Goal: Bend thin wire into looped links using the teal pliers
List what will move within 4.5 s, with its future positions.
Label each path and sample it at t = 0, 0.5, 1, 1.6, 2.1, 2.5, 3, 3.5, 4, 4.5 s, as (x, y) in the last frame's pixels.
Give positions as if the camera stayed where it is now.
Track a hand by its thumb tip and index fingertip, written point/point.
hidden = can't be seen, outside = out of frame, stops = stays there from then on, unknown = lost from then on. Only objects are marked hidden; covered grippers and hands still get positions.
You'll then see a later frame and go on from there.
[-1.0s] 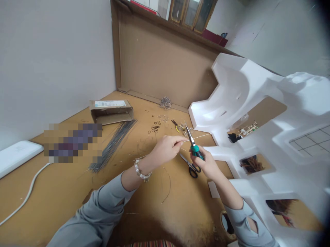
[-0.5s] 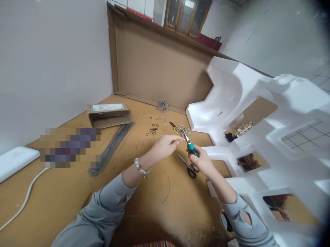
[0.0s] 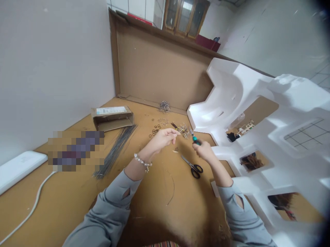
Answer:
teal-handled needle-nose pliers: (195, 139) (176, 158) (182, 162) stops
thin wire strand: (178, 133) (179, 130) (176, 134) (183, 142) (185, 139) (185, 142) (183, 143) (182, 142) stops
left hand: (178, 136)/(180, 136) (181, 133)/(180, 133) (180, 131)/(177, 130) (187, 139)/(184, 137) (188, 141)/(186, 138) (187, 143)/(184, 142) (188, 146)/(184, 148) (186, 143)/(182, 148) stops
right hand: (192, 147)/(192, 147) (175, 163)/(179, 157) (177, 163)/(172, 161) (189, 161)/(184, 160) (189, 157)/(185, 157) (188, 155)/(185, 155) (188, 156)/(184, 158) (187, 157)/(184, 157) (187, 157)/(185, 157) (186, 157)/(183, 155)

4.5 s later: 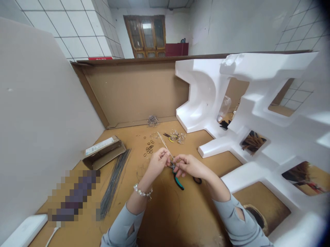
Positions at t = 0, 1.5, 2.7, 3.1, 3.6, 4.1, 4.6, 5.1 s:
thin wire strand: (168, 150) (171, 150) (175, 165) (174, 156) (173, 156) (169, 160) (155, 185) (147, 185)
left hand: (171, 152)/(170, 157) (160, 149)/(161, 150) (171, 165)/(167, 169) (169, 153)/(173, 160) (166, 152)/(173, 158) (164, 157)/(172, 162) (147, 179)/(151, 181) (140, 177)/(144, 180)
right hand: (176, 166)/(173, 164) (184, 148)/(182, 146) (181, 162)/(183, 169) (181, 152)/(179, 156) (176, 157)/(175, 159) (188, 159)/(184, 155) (178, 174)/(179, 173) (175, 180)/(175, 178)

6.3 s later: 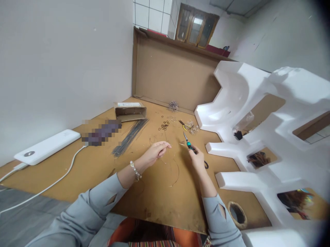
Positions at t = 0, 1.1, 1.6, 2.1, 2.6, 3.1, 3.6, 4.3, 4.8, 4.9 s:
teal-handled needle-nose pliers: (189, 145) (180, 157) (180, 156) (175, 153) (178, 148) (184, 153) (195, 152) (199, 147) (199, 133) (199, 134)
thin wire strand: (170, 148) (168, 143) (168, 142) (164, 141) (164, 141) (175, 158) (183, 156) (173, 145) (177, 123) (176, 122)
left hand: (168, 143)/(170, 149) (166, 140)/(171, 143) (168, 141)/(171, 144) (165, 142)/(167, 147) (164, 140)/(166, 144) (175, 152)/(174, 157) (180, 151)/(181, 152) (174, 141)/(170, 144) (179, 121)/(176, 126) (177, 119)/(175, 124)
right hand: (190, 149)/(189, 145) (183, 160)/(177, 158) (181, 160)/(179, 160) (178, 160)/(178, 148) (181, 156)/(180, 143) (179, 160)/(178, 157) (187, 156)/(189, 152) (191, 151)/(192, 146) (196, 137)/(196, 129) (198, 136)/(196, 127)

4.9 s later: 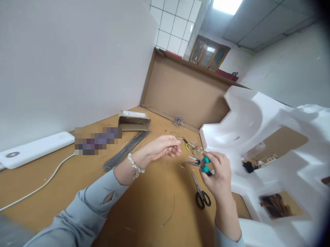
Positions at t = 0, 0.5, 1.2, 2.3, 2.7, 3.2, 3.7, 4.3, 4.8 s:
teal-handled needle-nose pliers: (204, 165) (199, 162) (200, 164) (201, 173) (201, 168) (177, 178) (181, 185) stops
thin wire strand: (179, 145) (179, 154) (180, 157) (181, 161) (181, 148) (182, 152) (189, 149) (193, 157) (195, 163)
left hand: (181, 142)/(177, 147) (182, 147)/(178, 150) (182, 149)/(180, 152) (187, 155)/(185, 159) (182, 147)/(179, 150) (186, 153)/(180, 156) (187, 155)/(180, 157) (187, 158)/(180, 157) (191, 164)/(184, 162)
right hand: (203, 166)/(202, 155) (202, 161)/(199, 152) (203, 162)/(200, 154) (203, 176)/(199, 176) (200, 173)/(198, 173) (179, 181)/(180, 175) (186, 169)/(183, 167) (206, 174)/(203, 170) (198, 174)/(200, 175)

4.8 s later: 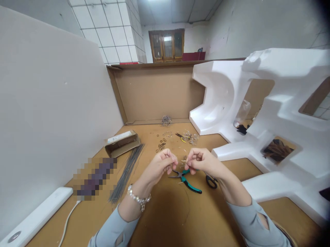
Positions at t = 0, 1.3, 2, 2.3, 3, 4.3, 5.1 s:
teal-handled needle-nose pliers: (185, 178) (185, 178) (185, 178) (185, 178) (185, 178) (196, 175) (196, 179)
thin wire strand: (181, 155) (182, 148) (184, 156) (184, 156) (174, 154) (177, 158) (179, 160)
left hand: (178, 158)/(172, 159) (179, 160)/(174, 162) (179, 158)/(183, 164) (176, 157)/(183, 159) (171, 153)/(177, 153) (168, 151)/(173, 152) (170, 152)/(174, 153)
right hand: (186, 163)/(190, 163) (193, 157)/(196, 157) (189, 158)/(191, 159) (188, 160)/(189, 160) (192, 171)/(190, 165) (202, 187)/(192, 172) (201, 189)/(191, 178)

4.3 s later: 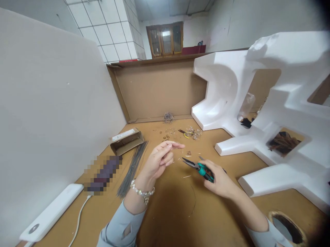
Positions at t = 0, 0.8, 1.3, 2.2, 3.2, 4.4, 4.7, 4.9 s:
teal-handled needle-nose pliers: (201, 169) (201, 173) (201, 172) (199, 173) (199, 173) (199, 173) stops
thin wire strand: (181, 152) (184, 155) (184, 154) (183, 153) (184, 154) (185, 158) (186, 160) (188, 161)
left hand: (173, 146)/(178, 147) (174, 147)/(179, 148) (175, 147)/(180, 148) (175, 148)/(180, 149) (176, 147)/(181, 151) (177, 149)/(180, 149) (179, 151)/(182, 151) (180, 152)/(183, 153)
right hand: (207, 180)/(197, 166) (207, 183)/(196, 172) (207, 183)/(197, 173) (207, 184)/(197, 176) (208, 184)/(198, 173) (206, 184)/(195, 172) (205, 185)/(194, 174) (205, 186)/(194, 175)

